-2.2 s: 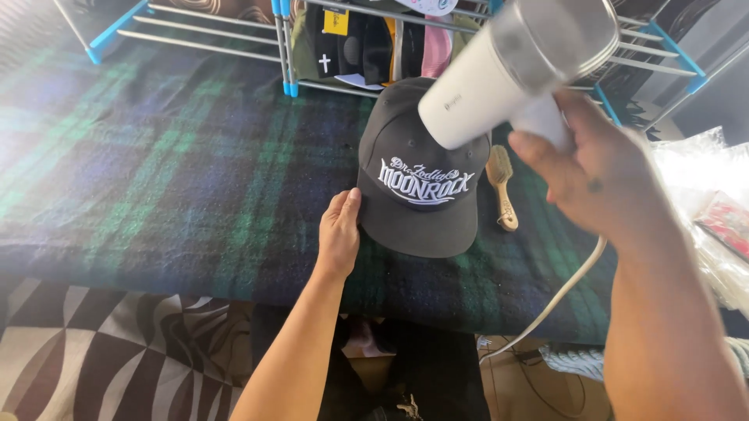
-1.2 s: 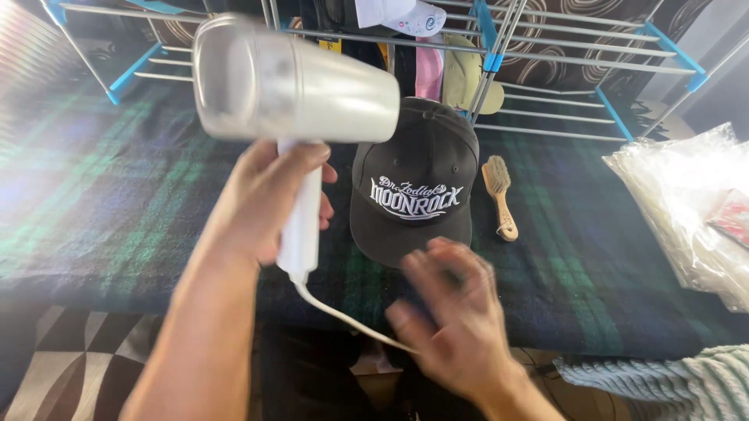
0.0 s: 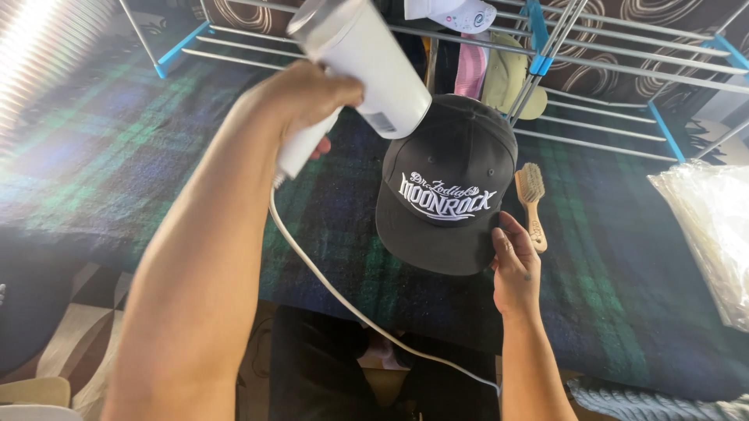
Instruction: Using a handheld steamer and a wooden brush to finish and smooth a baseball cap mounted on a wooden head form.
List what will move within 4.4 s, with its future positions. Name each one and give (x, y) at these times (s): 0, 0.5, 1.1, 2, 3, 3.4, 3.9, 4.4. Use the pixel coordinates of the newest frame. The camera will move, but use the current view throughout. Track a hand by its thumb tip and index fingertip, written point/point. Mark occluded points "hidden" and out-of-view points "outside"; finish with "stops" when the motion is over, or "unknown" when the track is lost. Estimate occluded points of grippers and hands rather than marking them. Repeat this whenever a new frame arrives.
white handheld steamer: (360, 70) (335, 129) (327, 140) hidden (379, 72) (431, 75) (334, 171) (402, 93)
left hand: (354, 99)/(332, 92) (343, 157)/(337, 172) (329, 164)/(318, 170) unknown

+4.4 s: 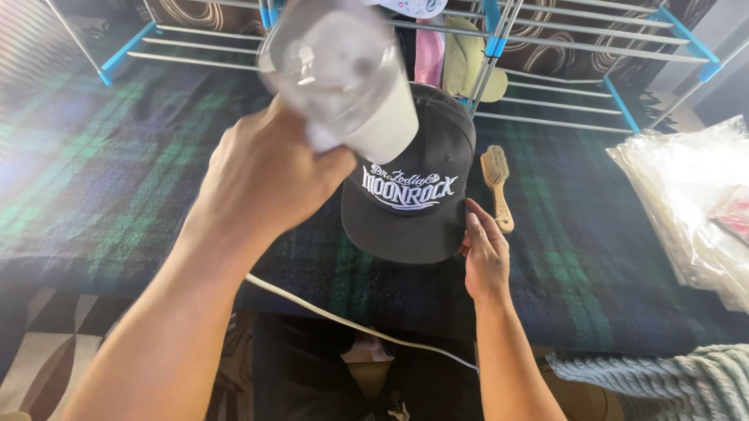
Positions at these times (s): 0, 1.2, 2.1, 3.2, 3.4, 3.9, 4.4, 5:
white handheld steamer: (344, 84) (456, 207) (424, 222) (627, 193) (596, 205) (591, 196) (582, 195) (588, 200)
left hand: (340, 154)/(321, 119) (409, 239)/(390, 208) (383, 263)/(357, 238) (621, 231)/(591, 239) (613, 227)/(586, 248) (533, 296)/(537, 287) (320, 239)/(317, 221) (347, 219)/(349, 209)
right hand: (473, 216)/(468, 203) (484, 221)/(474, 226) (506, 218)/(473, 208) (568, 277)/(573, 227) (564, 265)/(566, 242) (576, 234)/(581, 223) (568, 213)/(595, 207) (464, 228)/(464, 214)

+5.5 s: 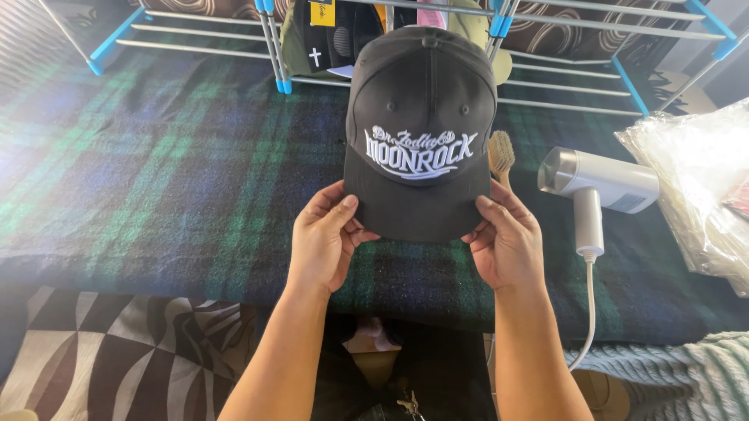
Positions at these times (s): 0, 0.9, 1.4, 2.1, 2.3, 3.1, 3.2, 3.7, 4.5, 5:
black Moonrock baseball cap: (420, 134) (440, 204) (441, 214) (455, 267) (451, 290) (432, 322) (429, 322) (444, 286) (440, 314) (433, 291)
left hand: (350, 197)/(353, 186) (353, 251)/(355, 235) (355, 263)/(357, 184) (369, 313)/(392, 240) (370, 321)/(400, 269) (366, 298)/(390, 308) (369, 299)/(387, 311) (363, 249)/(383, 228) (354, 232)/(364, 229) (347, 198)/(357, 204)
right hand: (484, 203)/(483, 183) (511, 237)/(554, 186) (506, 250)/(531, 209) (532, 303)/(524, 228) (543, 309)/(496, 275) (496, 418)/(458, 309) (469, 404)/(433, 315) (524, 313)/(490, 282) (523, 244)/(526, 190) (528, 244)/(510, 192)

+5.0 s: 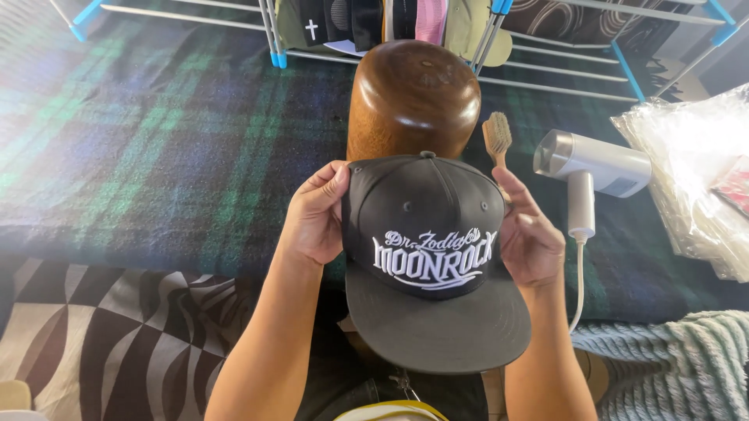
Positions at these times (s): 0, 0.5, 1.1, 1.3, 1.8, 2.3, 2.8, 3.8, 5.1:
black Moonrock baseball cap: (431, 257) (450, 249) (421, 250) (428, 247) (425, 213) (430, 203) (417, 182) outside (15, 15)
left hand: (345, 170)/(355, 176) (325, 202)/(357, 194) (329, 197)/(335, 180) (330, 194)/(340, 178) (328, 177)/(345, 175) (336, 168)/(348, 162) (311, 150)/(330, 151) outside (33, 86)/(34, 89)
right hand: (522, 219)/(508, 168) (507, 214)/(531, 160) (514, 227)/(483, 191) (505, 226)/(494, 192) (516, 188)/(505, 168) (524, 188)/(507, 164) (526, 154)/(502, 127) (515, 94)/(472, 89) unknown

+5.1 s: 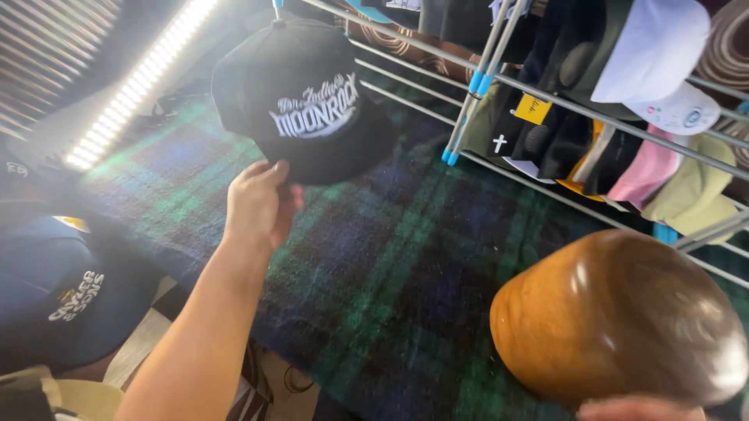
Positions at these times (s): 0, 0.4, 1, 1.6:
black Moonrock baseball cap: (302, 103) (332, 55) (359, 56) (377, 64)
left hand: (283, 163)/(281, 162) (327, 98)/(321, 103) (354, 89)/(356, 93) (369, 91)/(362, 80)

